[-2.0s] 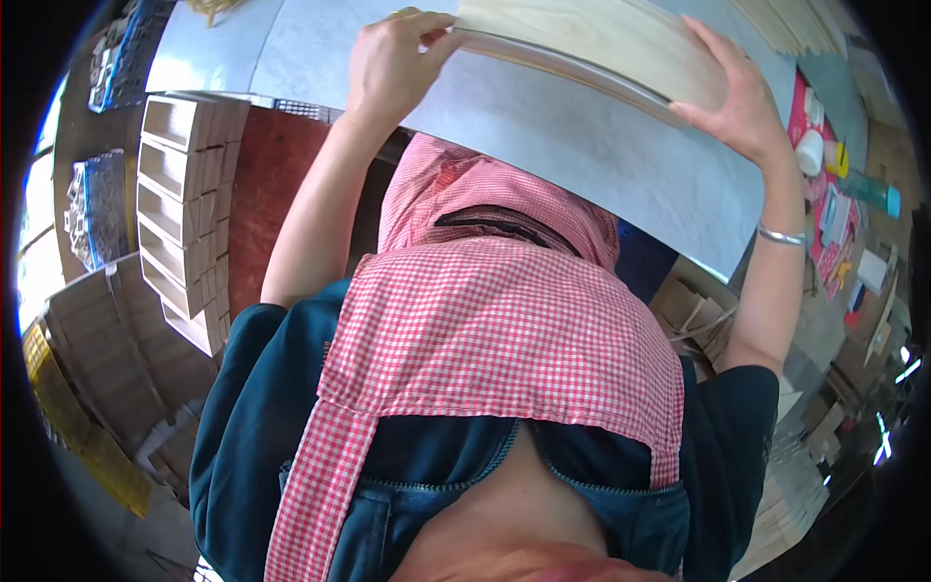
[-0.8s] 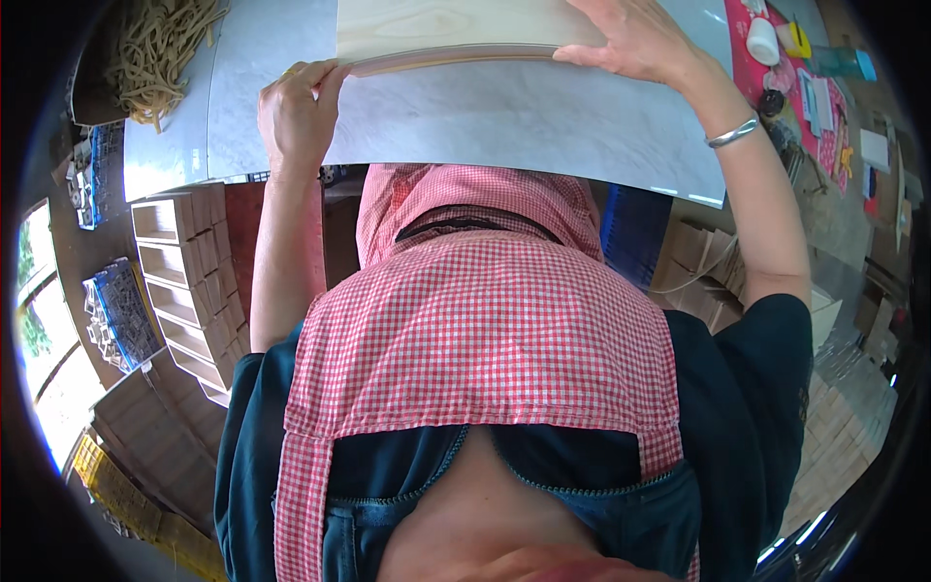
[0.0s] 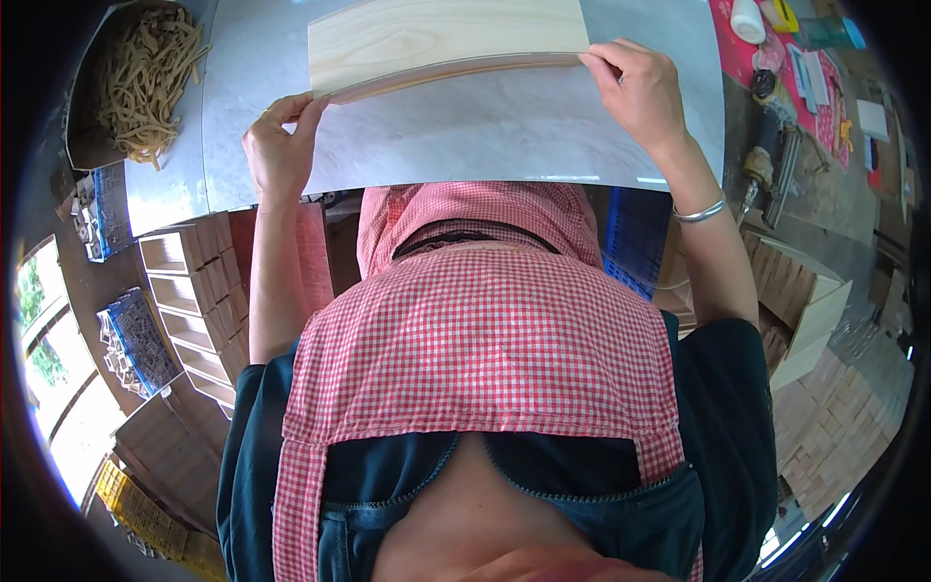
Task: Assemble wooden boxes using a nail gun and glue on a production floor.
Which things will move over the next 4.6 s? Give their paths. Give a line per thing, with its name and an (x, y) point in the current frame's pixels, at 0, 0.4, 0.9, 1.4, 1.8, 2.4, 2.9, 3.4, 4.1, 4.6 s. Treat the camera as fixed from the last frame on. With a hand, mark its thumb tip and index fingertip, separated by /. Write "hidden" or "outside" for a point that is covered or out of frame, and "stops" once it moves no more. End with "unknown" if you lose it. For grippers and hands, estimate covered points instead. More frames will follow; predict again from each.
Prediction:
long pale wooden box: (448, 41) (436, 36) (442, 40) (439, 34) (441, 34) (443, 33) (456, 25) (445, 41) (426, 27) (417, 26)
left hand: (316, 102)/(308, 98) (320, 102)/(314, 98) (324, 99)/(317, 96) (306, 76)/(310, 64) (309, 52)/(308, 51) (315, 50)/(315, 49) (283, 23)/(322, 19) (390, 124)/(429, 114) (290, 20)/(304, 17) (299, 85)/(289, 68)
right hand: (593, 58)/(595, 59) (590, 63)/(590, 64) (590, 62)/(594, 59) (589, 43)/(587, 26) (570, 14)/(570, 12) (576, 12)/(574, 13) (525, 88)/(518, 90) outside (505, 101)/(517, 93) (551, 38)/(556, 33)

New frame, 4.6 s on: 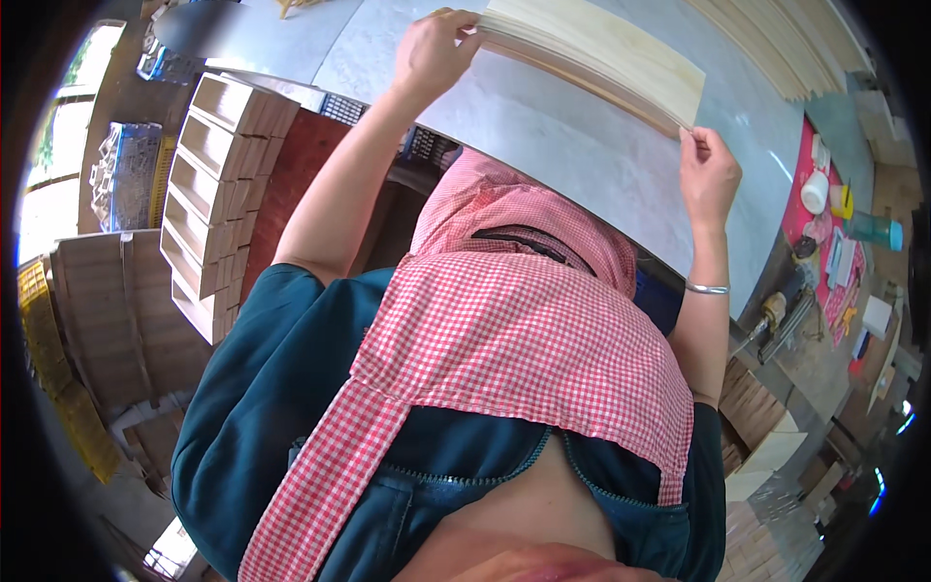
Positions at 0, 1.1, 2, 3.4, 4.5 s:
long pale wooden box: (594, 61) (596, 61) (597, 65) (610, 87) (627, 85)
yellow pneumatic nail gun: (783, 303) (783, 303) (786, 299) (764, 157) (741, 130)
left hand: (473, 37)/(472, 17) (470, 47)/(463, 45) (628, 114)/(632, 76) (630, 125)/(635, 98) (557, 96)/(561, 68)
right hand: (681, 133)/(686, 132) (690, 137)/(692, 138) (785, 280)/(790, 294) (741, 182)/(747, 206) (720, 154)/(729, 175)

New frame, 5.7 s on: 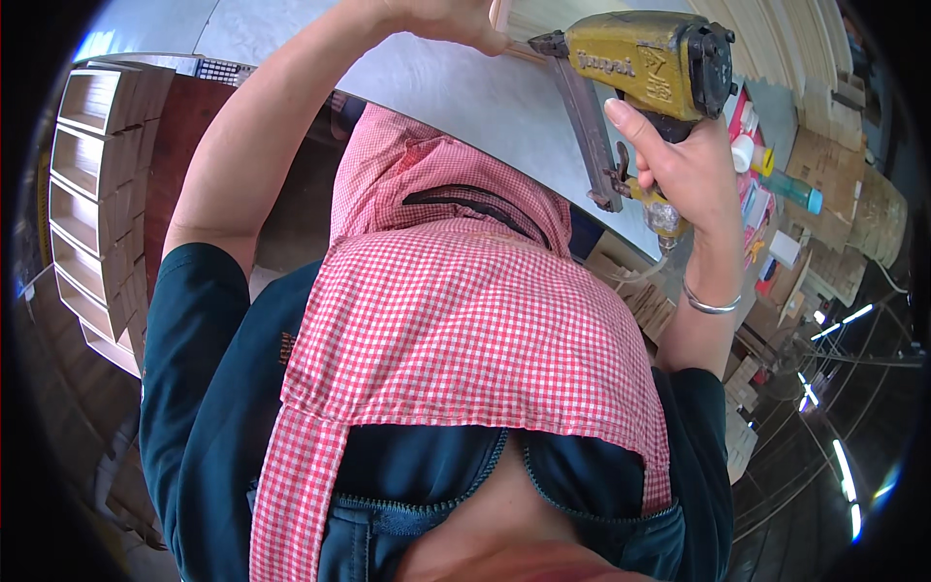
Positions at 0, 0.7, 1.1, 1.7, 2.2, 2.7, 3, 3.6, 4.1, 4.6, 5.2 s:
long pale wooden box: (560, 20) (517, 18) outside (512, 16) (507, 12) outside outside outside outside outside outside
yellow pneumatic nail gun: (640, 76) (622, 61) (683, 148) (641, 120) (629, 110) (630, 107) (626, 108) (621, 105) (634, 100) (659, 84) (655, 63)
left hand: (490, 62)/(493, 30) (458, 47)/outside (462, 42)/(463, 11) outside outside outside outside outside outside outside outside
right hand: (615, 111)/(620, 109) (597, 106)/(609, 105) (653, 175)/(664, 171) (614, 153)/(620, 158) (610, 148)/(617, 143) (609, 144)/(620, 135) (606, 149)/(614, 145) (605, 144)/(613, 138) (617, 142)/(624, 132) (641, 119)/(645, 115) (640, 99)/(645, 101)

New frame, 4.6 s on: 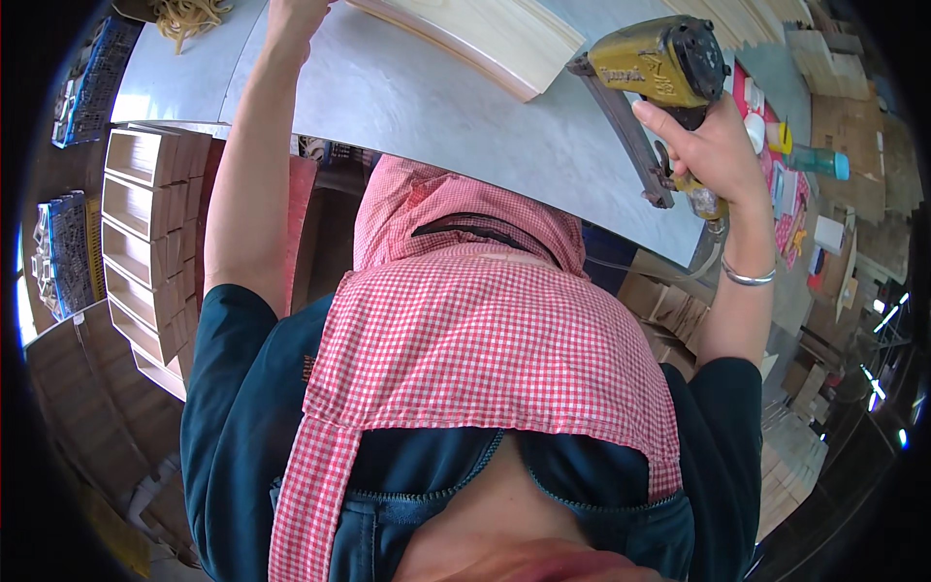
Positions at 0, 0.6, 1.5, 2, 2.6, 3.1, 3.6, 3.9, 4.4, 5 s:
long pale wooden box: (473, 29) (483, 34) (485, 37) (482, 34) (482, 38) (482, 40) (482, 34) (484, 37) (485, 39) (494, 29)
yellow pneumatic nail gun: (652, 73) (638, 49) (674, 101) (671, 68) (671, 68) (669, 70) (587, 38) (587, 34) (583, 28) (553, 19)
left hand: outside outside (530, 77)/(552, 32) (572, 77)/(555, 44) (589, 69)/(564, 31) (416, 69)/(411, 16) (425, 78)/(424, 60) (420, 76)/(407, 46) (432, 81)/(429, 59) (418, 91)/(391, 26)
right hand: (642, 111)/(649, 108) (636, 92)/(647, 95) (658, 133)/(664, 135) (656, 101)/(661, 110) (658, 101)/(662, 115) (660, 99)/(665, 114) (597, 80)/(612, 91) (601, 77)/(613, 89) (604, 76)/(614, 86) (589, 76)/(602, 87)

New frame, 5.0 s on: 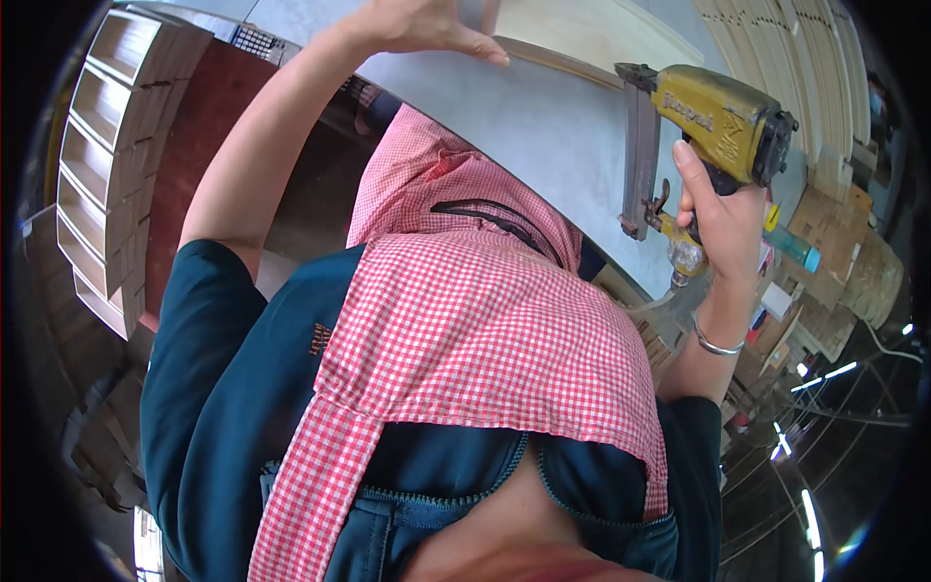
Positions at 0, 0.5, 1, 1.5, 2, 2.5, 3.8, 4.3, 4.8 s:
long pale wooden box: (585, 38) (568, 9) (563, 4) (544, 19) (548, 19) (604, 39) outside outside outside
yellow pneumatic nail gun: (716, 125) (645, 67) (644, 51) outside outside (775, 157) (698, 304) stops
left hand: (485, 66)/outside (483, 66)/outside (492, 55)/outside (496, 51)/outside (493, 51)/outside (497, 48)/outside outside outside (539, 7)/outside
right hand: (676, 146)/(676, 154) (612, 111)/(621, 102) (625, 98)/(635, 94) (608, 22)/(621, 36) (610, 25)/(630, 43) (751, 164)/(749, 170) (655, 75)/(670, 57) (607, 95)/(616, 81) (600, 73)/(603, 54)

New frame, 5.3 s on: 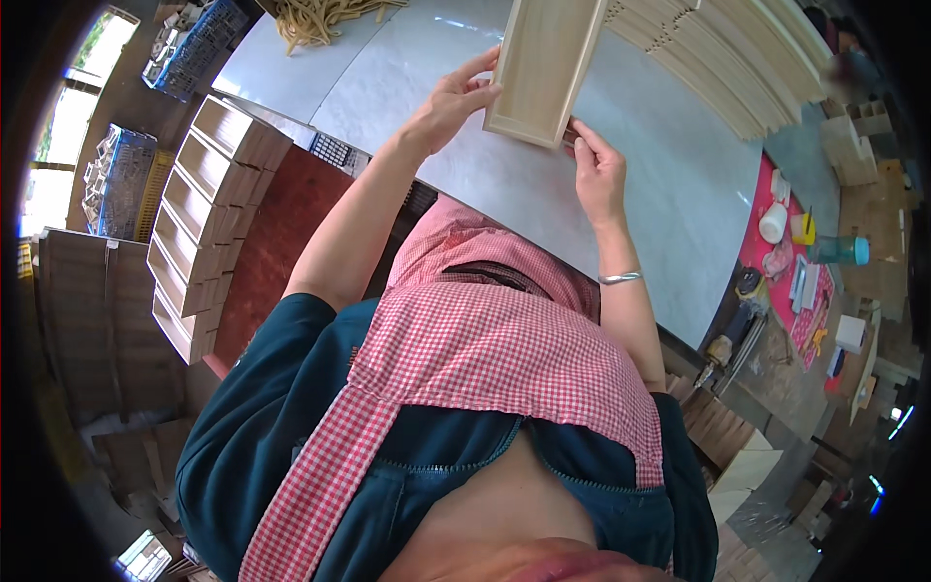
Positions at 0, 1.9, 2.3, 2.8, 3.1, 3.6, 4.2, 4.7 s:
long pale wooden box: (545, 61) (536, 82) (533, 86) (523, 83) (513, 72) (519, 56) (525, 59) (537, 51)
left hand: (498, 93)/(502, 57) (477, 105)/(491, 95) (474, 105)/(488, 93) (473, 105)/(485, 92) (463, 107)/(480, 92) (460, 110)/(475, 89) (470, 106)/(490, 95) (468, 107)/(481, 93)
right hand: (576, 148)/(571, 126) (561, 165)/(564, 133) (560, 164)/(566, 132) (557, 161)/(580, 124) (557, 146)/(584, 103) (529, 145)/(557, 89) (527, 151)/(565, 93) (551, 180)/(578, 137)

